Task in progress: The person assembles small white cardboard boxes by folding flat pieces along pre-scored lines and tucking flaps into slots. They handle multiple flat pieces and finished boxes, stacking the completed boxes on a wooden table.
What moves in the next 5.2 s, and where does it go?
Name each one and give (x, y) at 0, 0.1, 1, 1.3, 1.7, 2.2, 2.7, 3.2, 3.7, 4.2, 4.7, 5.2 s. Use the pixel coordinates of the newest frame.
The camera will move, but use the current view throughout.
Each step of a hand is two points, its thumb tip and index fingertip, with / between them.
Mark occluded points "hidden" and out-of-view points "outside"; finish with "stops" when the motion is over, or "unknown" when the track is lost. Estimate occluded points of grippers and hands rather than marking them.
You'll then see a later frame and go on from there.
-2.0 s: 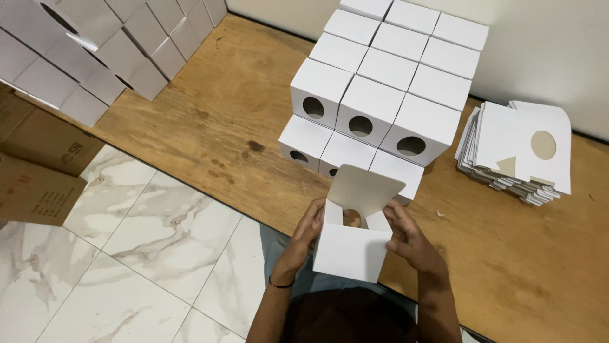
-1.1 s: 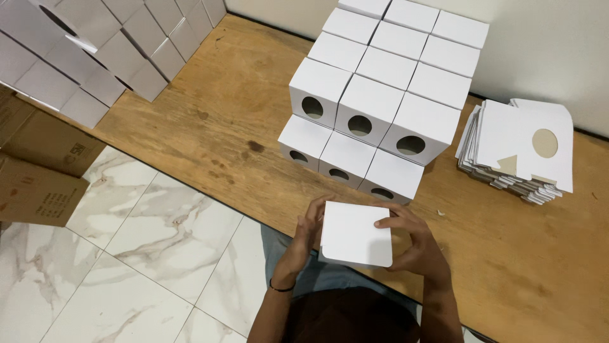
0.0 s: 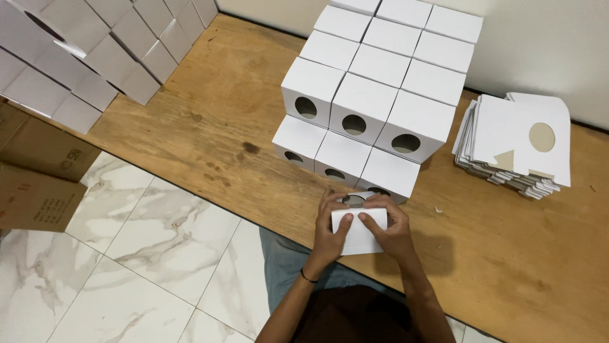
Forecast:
small white cardboard box with oval window: (360, 227) (359, 227) (359, 227) (360, 226) (360, 225) (361, 226) (360, 225) (360, 224) (352, 220) stops
left hand: (352, 213)/(350, 210) (353, 214)/(351, 210) (356, 210)/(356, 209) (347, 205)/(352, 208) (338, 203)/(348, 209) (334, 202)/(348, 208) (334, 201)/(339, 209) (335, 199)/(341, 202) (322, 199)/(326, 194) (348, 242)/(346, 216) (347, 237)/(349, 218) (332, 242)/(348, 219)
right hand: (360, 215)/(363, 207) (358, 215)/(361, 209) (358, 210)/(356, 209) (362, 207)/(360, 205) (368, 205)/(364, 202) (381, 205)/(389, 202) (382, 200)/(373, 204) (382, 200)/(373, 202) (361, 222)/(367, 190) (359, 234)/(359, 202) (358, 243)/(354, 226) (355, 236)/(350, 226)

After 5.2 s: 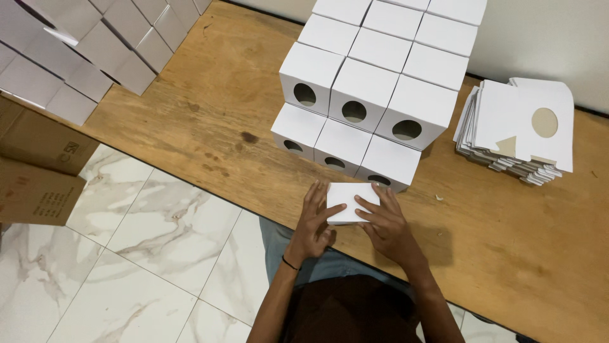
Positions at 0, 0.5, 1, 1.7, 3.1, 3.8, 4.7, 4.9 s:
small white cardboard box with oval window: (352, 204) (353, 204) (353, 205) (358, 207) (355, 199) (355, 200) (341, 214) (340, 215)
left hand: (332, 228)/(348, 206) (349, 221)/(354, 214) (345, 222)/(353, 213) (347, 230)/(325, 180) (339, 226)/(331, 183) (340, 225)/(332, 183) (309, 202)/(318, 188) (309, 200)/(308, 183)
right hand: (356, 223)/(350, 213) (350, 222)/(348, 220) (366, 225)/(360, 224) (359, 231)/(360, 205) (359, 219)/(351, 212) (353, 228)/(343, 218) (354, 242)/(362, 194) (344, 245)/(356, 195)

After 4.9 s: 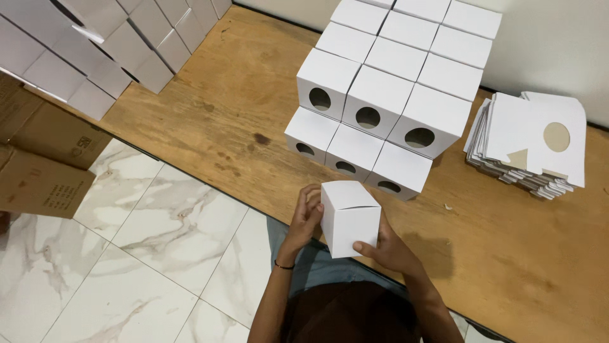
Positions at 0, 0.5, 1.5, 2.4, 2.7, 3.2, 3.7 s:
small white cardboard box with oval window: (350, 218) (324, 180) (303, 118) (306, 114) stops
left hand: (319, 203)/(319, 186) (297, 191)/(279, 171) (284, 134)/(279, 114) (288, 131)/(283, 111) (290, 133)/(283, 110) (291, 134)/(283, 110) (282, 149)/(271, 128)
right hand: (353, 249)/(366, 200) (334, 221)/(354, 173) (308, 171)/(323, 136) (310, 167)/(326, 133) (310, 166)/(326, 132) (310, 167)/(327, 131) (320, 176)/(332, 145)

